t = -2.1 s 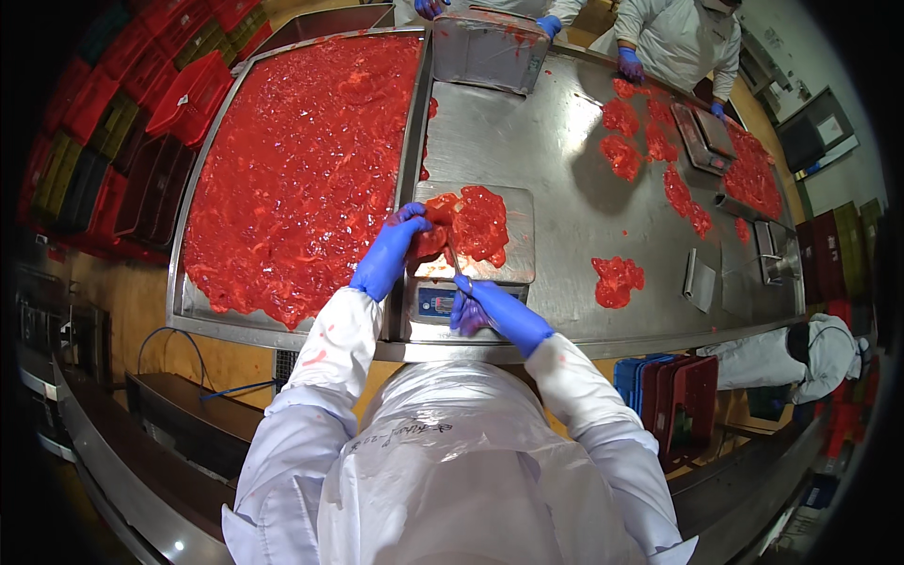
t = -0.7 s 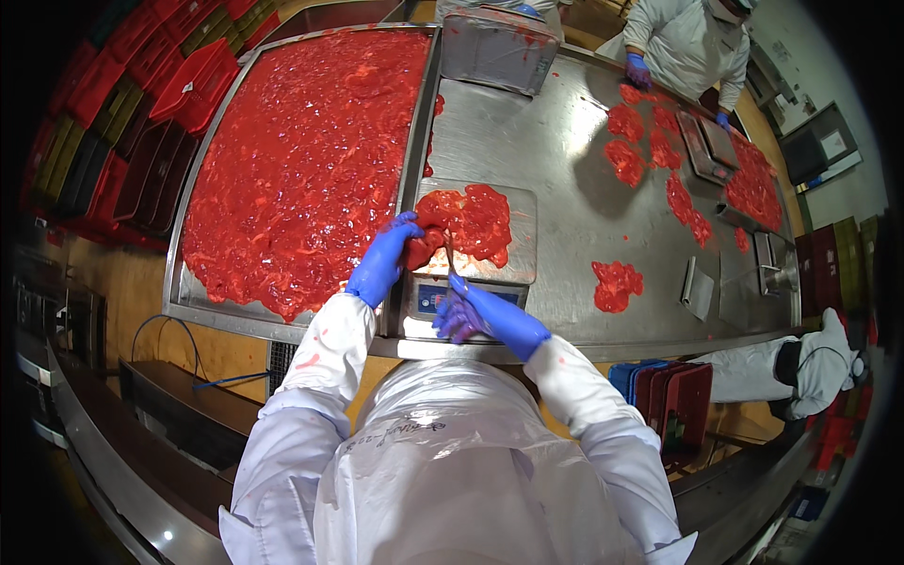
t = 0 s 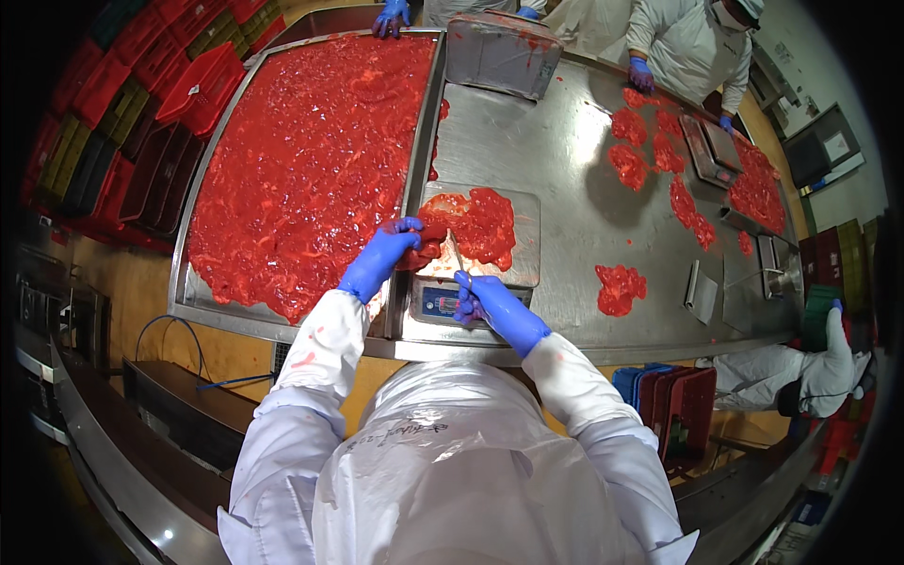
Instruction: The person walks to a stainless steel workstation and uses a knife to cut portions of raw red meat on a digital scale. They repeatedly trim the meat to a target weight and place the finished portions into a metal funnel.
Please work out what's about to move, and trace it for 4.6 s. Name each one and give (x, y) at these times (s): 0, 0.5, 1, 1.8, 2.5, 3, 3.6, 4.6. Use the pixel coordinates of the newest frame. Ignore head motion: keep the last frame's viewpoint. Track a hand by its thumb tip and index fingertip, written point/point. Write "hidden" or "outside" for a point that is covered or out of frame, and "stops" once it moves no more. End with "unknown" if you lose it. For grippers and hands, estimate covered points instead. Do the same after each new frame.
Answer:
metal scissors: (460, 264) (479, 254) (457, 277) (470, 280) (461, 262) (464, 274) (466, 270) (460, 294)
left hand: (417, 239)/(423, 227) (430, 230)/(437, 213) (424, 225)/(426, 220) (421, 236)/(423, 231) (439, 246)/(440, 236) (438, 253)/(439, 248) (437, 250)/(442, 239) (426, 233)/(425, 223)
right hand: (462, 272)/(459, 298) (479, 257)/(469, 281) (465, 281)/(454, 317) (473, 287)/(465, 320) (470, 273)/(456, 304) (463, 279)/(461, 305) (467, 281)/(461, 306) (454, 304)/(456, 330)

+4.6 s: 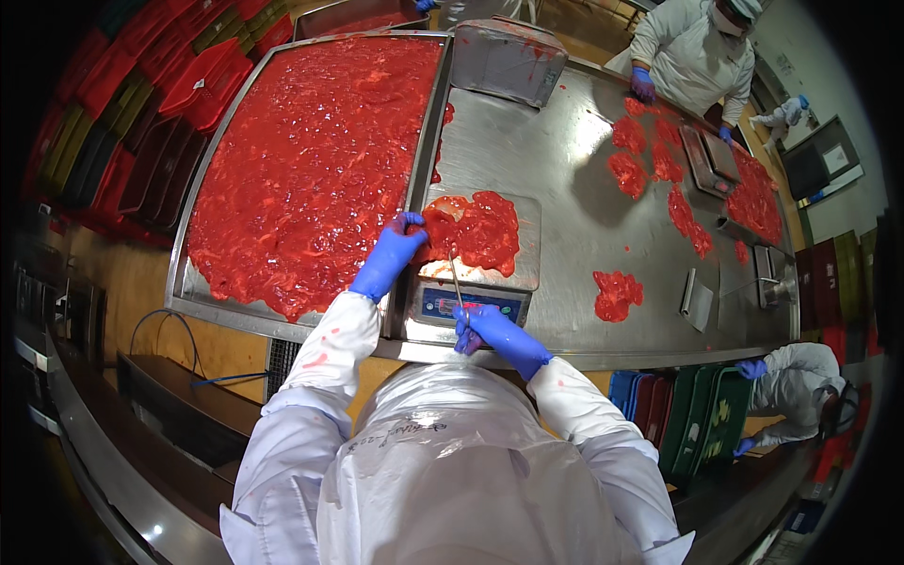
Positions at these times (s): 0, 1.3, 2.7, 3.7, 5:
metal scissors: (459, 295) (467, 256) (467, 275) stops
left hand: (427, 234)/(426, 225) (431, 258)/(435, 247) (430, 253)/(432, 244) (430, 255)/(433, 246) (422, 247)/(425, 236)
right hand: (453, 306)/(455, 332) (466, 267)/(462, 292) (470, 282)/(459, 306) stops

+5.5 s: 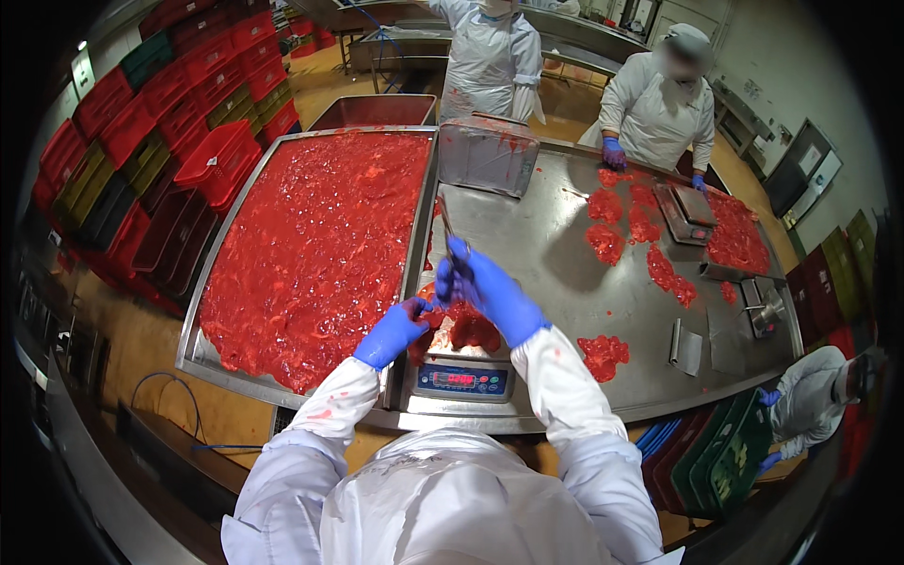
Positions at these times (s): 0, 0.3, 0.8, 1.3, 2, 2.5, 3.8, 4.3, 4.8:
metal scissors: (449, 233) (431, 241) (466, 341) (437, 344) (453, 343) (464, 337) (454, 347) stops
right hand: (458, 239)/(442, 274) (440, 245)/(428, 283) (471, 345)/(464, 372) (440, 346)/(439, 377) (452, 348)/(455, 369) (465, 343)/(463, 362) (458, 358)/(457, 386) (450, 358)/(452, 382) (450, 360)/(455, 382)

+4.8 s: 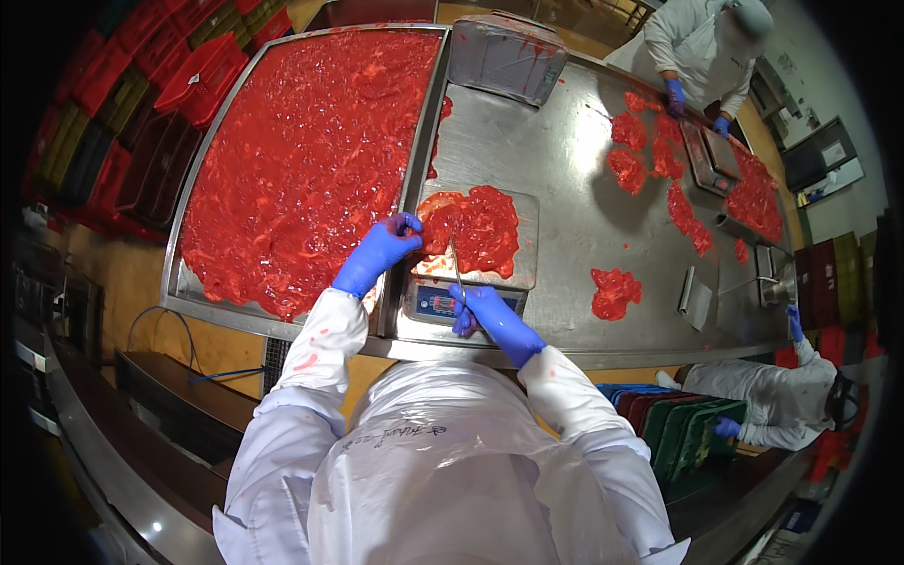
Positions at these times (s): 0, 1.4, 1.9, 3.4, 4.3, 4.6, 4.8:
metal scissors: (458, 277) (460, 275) (475, 279) (438, 274) (459, 257) (436, 259) (470, 267)
left hand: (419, 244)/(419, 234) (426, 242)/(423, 230) (435, 251)/(437, 240) (422, 242)/(417, 246) (420, 249)/(414, 241) (421, 255)/(416, 248) (419, 247)/(417, 240)
right hand: (453, 285)/(456, 310) (460, 290)/(461, 313) (481, 282)/(482, 306) (442, 282)/(437, 316) (461, 264)/(455, 292) (442, 263)/(436, 295) (470, 280)/(467, 305)

